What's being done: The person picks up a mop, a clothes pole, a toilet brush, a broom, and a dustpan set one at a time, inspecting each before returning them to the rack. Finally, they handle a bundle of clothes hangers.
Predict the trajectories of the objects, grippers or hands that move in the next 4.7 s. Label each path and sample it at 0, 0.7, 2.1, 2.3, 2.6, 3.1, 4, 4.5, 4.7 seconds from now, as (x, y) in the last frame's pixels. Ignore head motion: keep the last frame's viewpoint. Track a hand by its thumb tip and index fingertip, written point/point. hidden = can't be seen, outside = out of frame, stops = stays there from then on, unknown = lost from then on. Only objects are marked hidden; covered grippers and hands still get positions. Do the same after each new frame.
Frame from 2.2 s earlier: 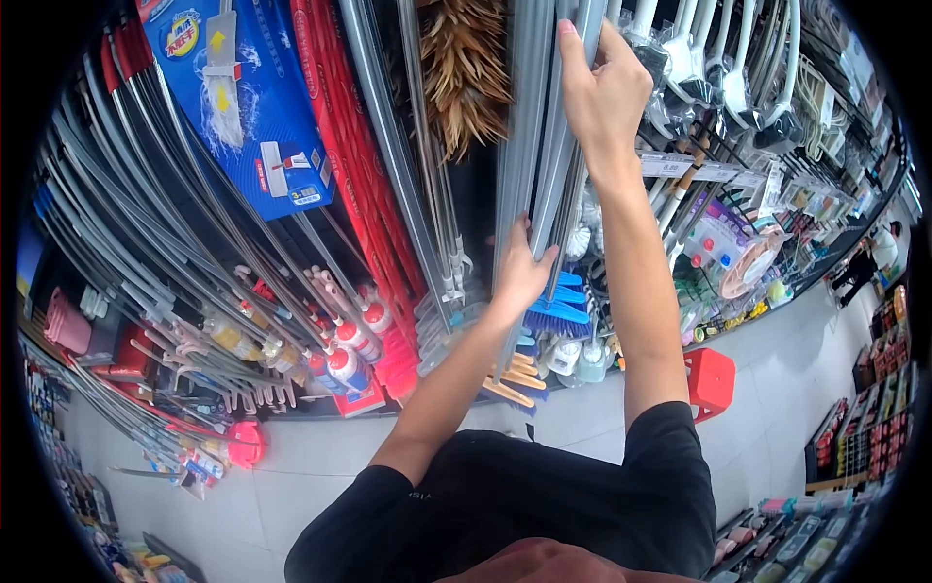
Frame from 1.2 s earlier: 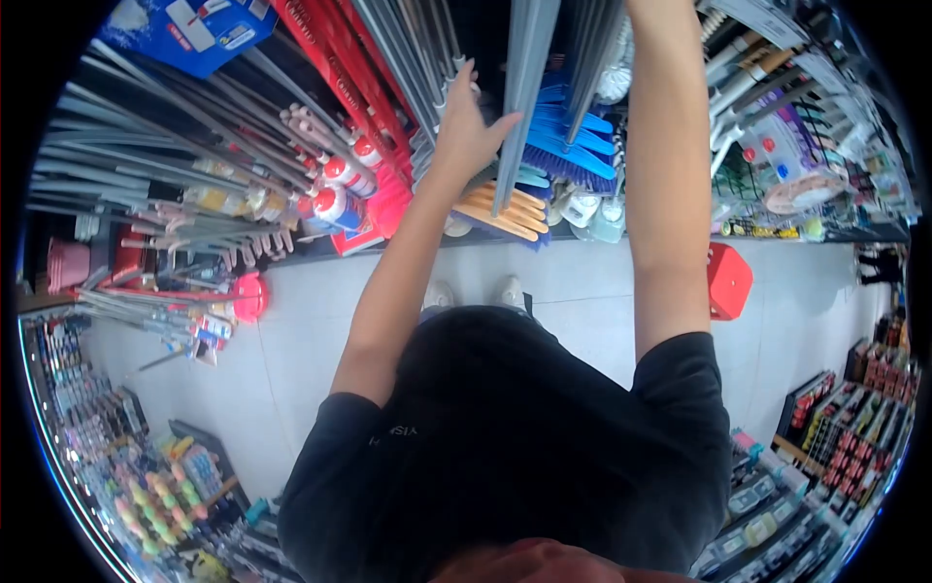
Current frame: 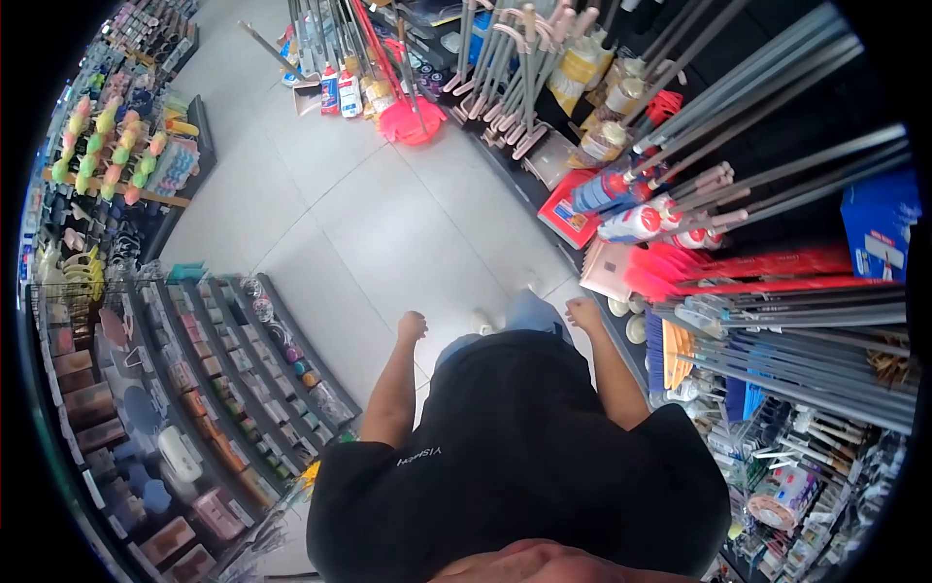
steel clothes pole with white grip: (403, 61) (403, 61) (423, 44) (423, 50) (423, 47) (420, 47) (400, 38) (414, 4) (395, 29)
white toilet brush with wooden handle: hidden (438, 120) (438, 120) (387, 40) (390, 37) (388, 37) (364, 23) (320, 1) (323, 15)
left hand: (426, 323)/(426, 327) (352, 296)/(354, 303) (260, 166)/(261, 172) (259, 164)/(260, 169) (261, 145)/(263, 150) (265, 141)/(267, 147) (268, 129)/(271, 135) (294, 65)/(302, 70) (298, 35)/(312, 38)
right hand: (568, 303)/(566, 307) (452, 160)/(458, 167) (390, 27)/(404, 30) (394, 29)/(402, 33) (396, 27)/(402, 30) (390, 23)/(393, 24) (371, 8)/(376, 9) outside outside

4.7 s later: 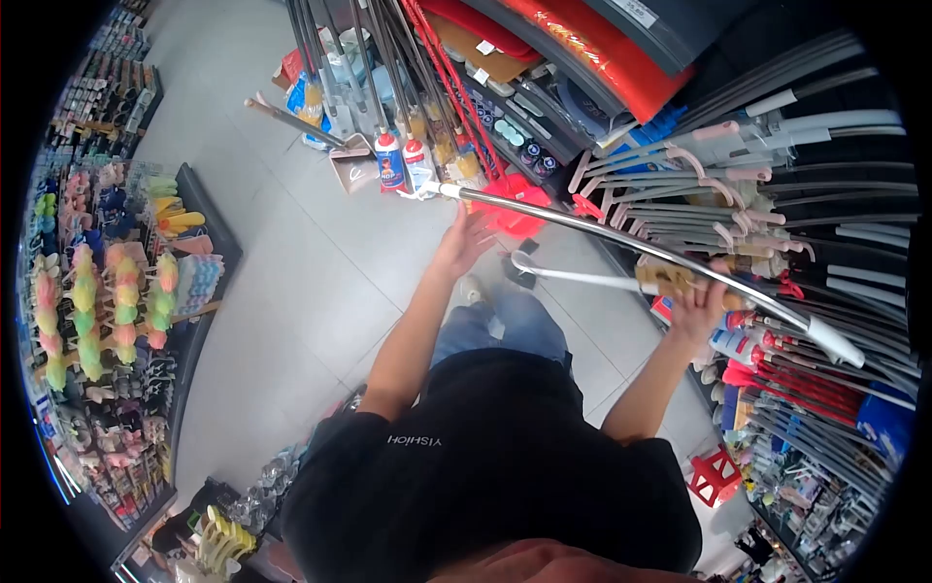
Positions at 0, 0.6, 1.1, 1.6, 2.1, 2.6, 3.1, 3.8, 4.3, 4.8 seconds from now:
steel clothes pole with white grip: (648, 251) (723, 421) (732, 502) (748, 528) (773, 514) (794, 505) (832, 496) (839, 481) hidden hidden
white toilet brush with wooden handle: (612, 281) (700, 436) (725, 512) (730, 530) (746, 514) (768, 509) (774, 519) (774, 526) hidden hidden
left hand: (465, 208)/(487, 210) (673, 331)/(674, 327) (708, 392)/(698, 399) (710, 435)/(699, 437) (776, 519)/(781, 513) (800, 512)/(802, 508) (842, 511)/(846, 505) unknown
right hand: (724, 284)/(713, 267) (741, 451)/(744, 436) (740, 510)/(738, 507) (750, 522)/(743, 522) (764, 500)/(759, 500) (781, 498)/(781, 495) (786, 515)/(787, 510) (785, 520)/(784, 516) unknown

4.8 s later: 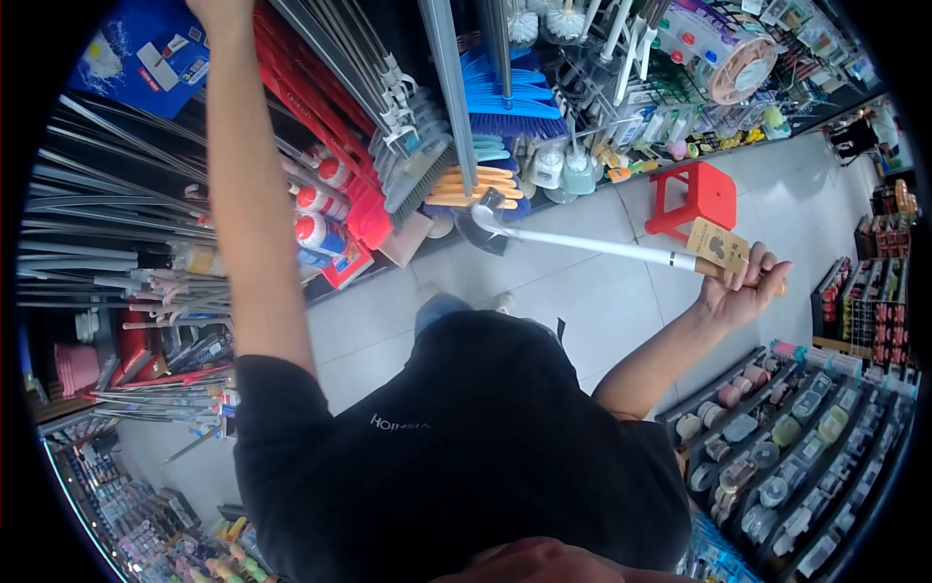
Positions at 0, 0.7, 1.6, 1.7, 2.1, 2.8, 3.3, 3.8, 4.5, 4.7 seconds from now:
white toilet brush with wooden handle: hidden (524, 220) (571, 243) (579, 245) (588, 239) (624, 155) (653, 115) (665, 87) outside hidden

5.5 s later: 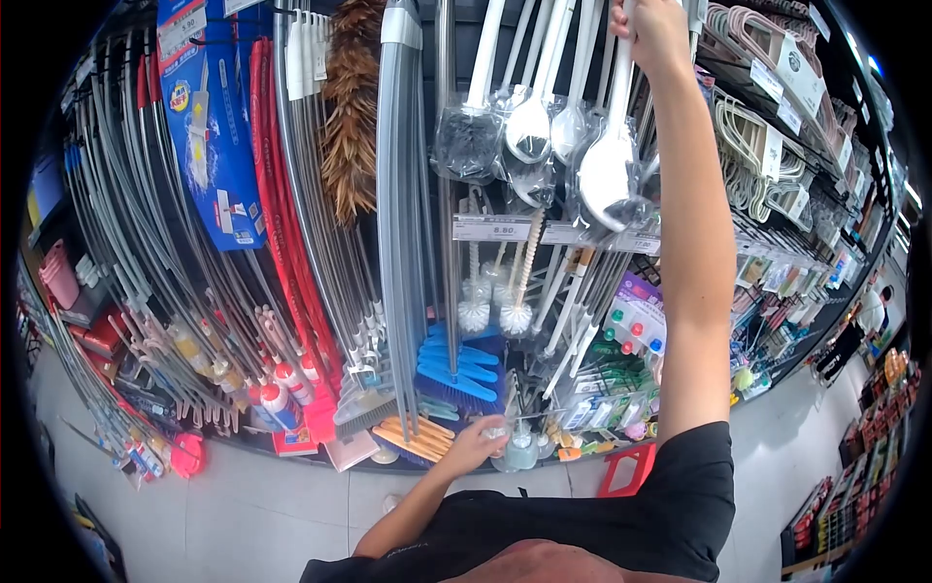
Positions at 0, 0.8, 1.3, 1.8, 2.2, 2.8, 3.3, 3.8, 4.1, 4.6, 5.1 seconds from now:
white toilet brush with wooden handle: (619, 95) (615, 94) (625, 86) (625, 105) (619, 112) (670, 121) (692, 129) (657, 122) (630, 102) stops
left hand: (504, 438)/(501, 417) (467, 444)/(467, 434) (465, 446)/(465, 436) (466, 450)/(466, 439) (466, 451)/(466, 441) (467, 450)/(468, 440) (466, 449)/(467, 440) (469, 448)/(469, 440) (466, 449)/(464, 439) stops
right hand: outside outside outside outside outside (686, 3)/(670, 4) (707, 16)/(690, 16) outside/(651, 3) outside outside outside

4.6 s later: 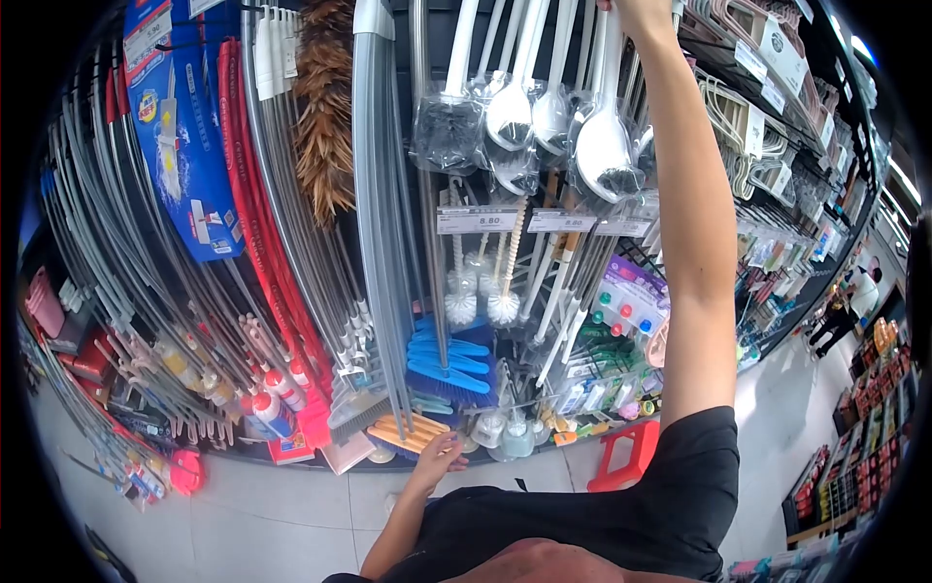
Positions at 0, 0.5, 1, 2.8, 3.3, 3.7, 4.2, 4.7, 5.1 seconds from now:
white toilet brush with wooden handle: (610, 85) (618, 85) (643, 88) hidden hidden hidden hidden hidden hidden
left hand: (458, 447)/(455, 435) (459, 447)/(456, 435) (460, 447)/(457, 434) (349, 531)/(352, 531) outside (264, 578)/outside outside outside (126, 550)/(129, 552)
right hand: outside outside outside (505, 498)/(509, 501) (400, 523)/(405, 528) (303, 506)/(309, 508) (235, 485)/(241, 488) (153, 476)/(158, 479) (142, 476)/(147, 478)

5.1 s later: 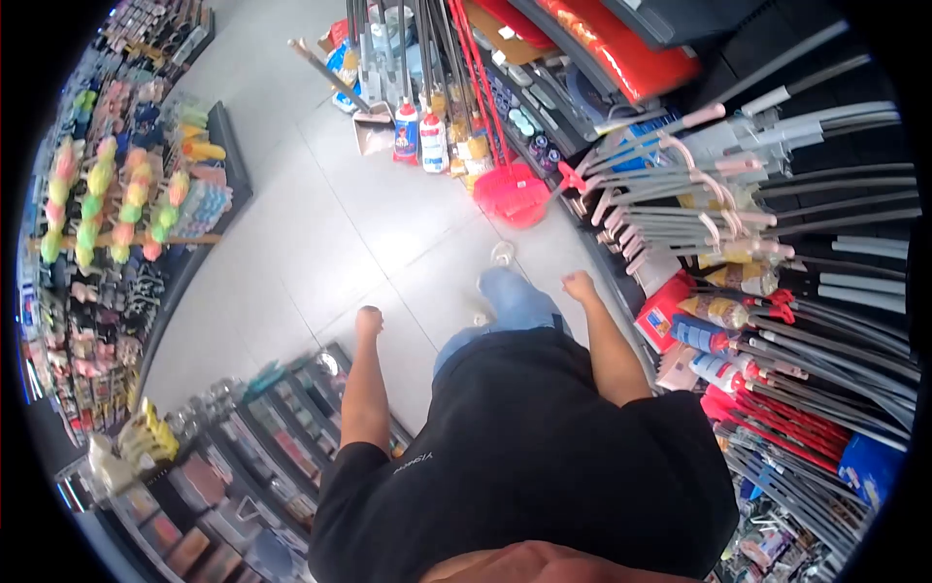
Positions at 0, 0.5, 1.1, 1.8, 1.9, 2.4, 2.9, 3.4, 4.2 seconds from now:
red broom with pink bristles: (478, 95) (478, 95) (471, 41) (477, 28) (479, 29) (520, 74) (595, 135) (632, 381) (670, 537)
red broom with pink bristles: (486, 92) (486, 92) (475, 41) (480, 29) (482, 30) (525, 79) (601, 140) (631, 386) (672, 537)
left hand: (375, 313)/(380, 315) (391, 196)/(386, 194) (465, 7)/(444, 6) (476, 8)/(470, 7) (478, 13)/(470, 12) (542, 49)/(523, 40) (571, 172)/(573, 131) (550, 371)/(562, 352) (651, 494)/(657, 489)
right hand: (561, 280)/(563, 286) (543, 232)/(546, 239) (508, 222)/(503, 231) (504, 196)/(503, 202) (510, 191)/(510, 196) (492, 88)/(523, 64) (593, 139)/(589, 134) (678, 390)/(671, 386) outside/(682, 576)

